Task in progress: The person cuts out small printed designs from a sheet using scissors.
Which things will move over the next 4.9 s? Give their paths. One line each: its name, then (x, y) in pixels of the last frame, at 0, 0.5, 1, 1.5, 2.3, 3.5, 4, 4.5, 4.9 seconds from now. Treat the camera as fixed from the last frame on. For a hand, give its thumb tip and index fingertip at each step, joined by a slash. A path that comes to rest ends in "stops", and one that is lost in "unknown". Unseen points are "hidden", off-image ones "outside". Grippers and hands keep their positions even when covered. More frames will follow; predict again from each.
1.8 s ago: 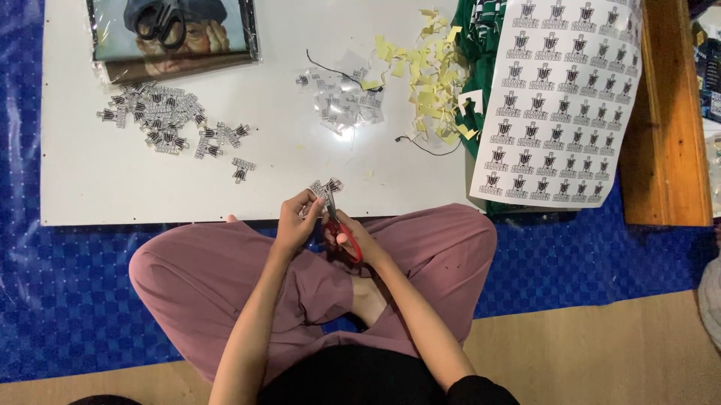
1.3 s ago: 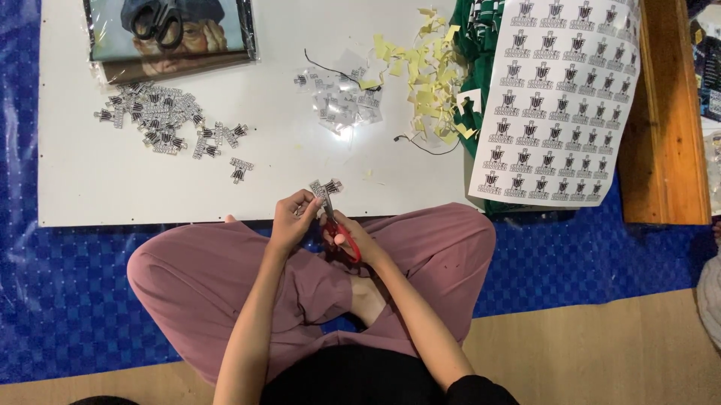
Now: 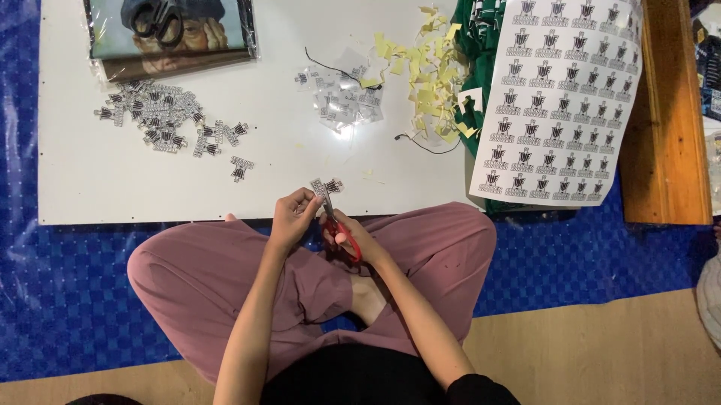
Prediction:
red-handled scissors: (335, 226) (334, 226) (334, 225) (334, 224) (346, 188) (348, 194) stops
small printed logo cutout: (324, 190) (324, 190) (314, 204) (312, 208) (319, 166) (325, 176) stops
left hand: (322, 199)/(318, 208) (322, 200)/(319, 209) (327, 212)/(318, 217) (325, 209)/(318, 217) (324, 172)/(317, 179) (334, 181)/(329, 188) stops
right hand: (340, 242)/(318, 224) (337, 242)/(317, 224) (338, 242)/(319, 223) (334, 240)/(319, 220) (339, 205)/(330, 182) (351, 210)/(332, 190) (348, 210)/(335, 187) (350, 211)/(331, 189) (347, 213)/(331, 193)

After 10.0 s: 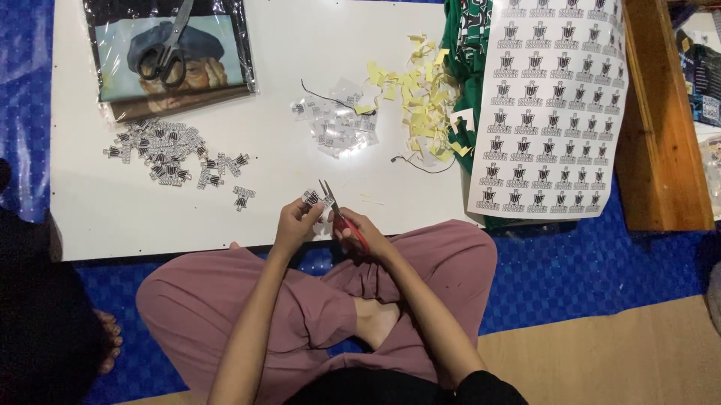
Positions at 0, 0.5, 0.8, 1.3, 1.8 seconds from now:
left hand: (323, 207)/(323, 214) (331, 209)/(327, 215) (330, 207)/(326, 214) (316, 198)/(314, 210) (308, 193)/(310, 204)

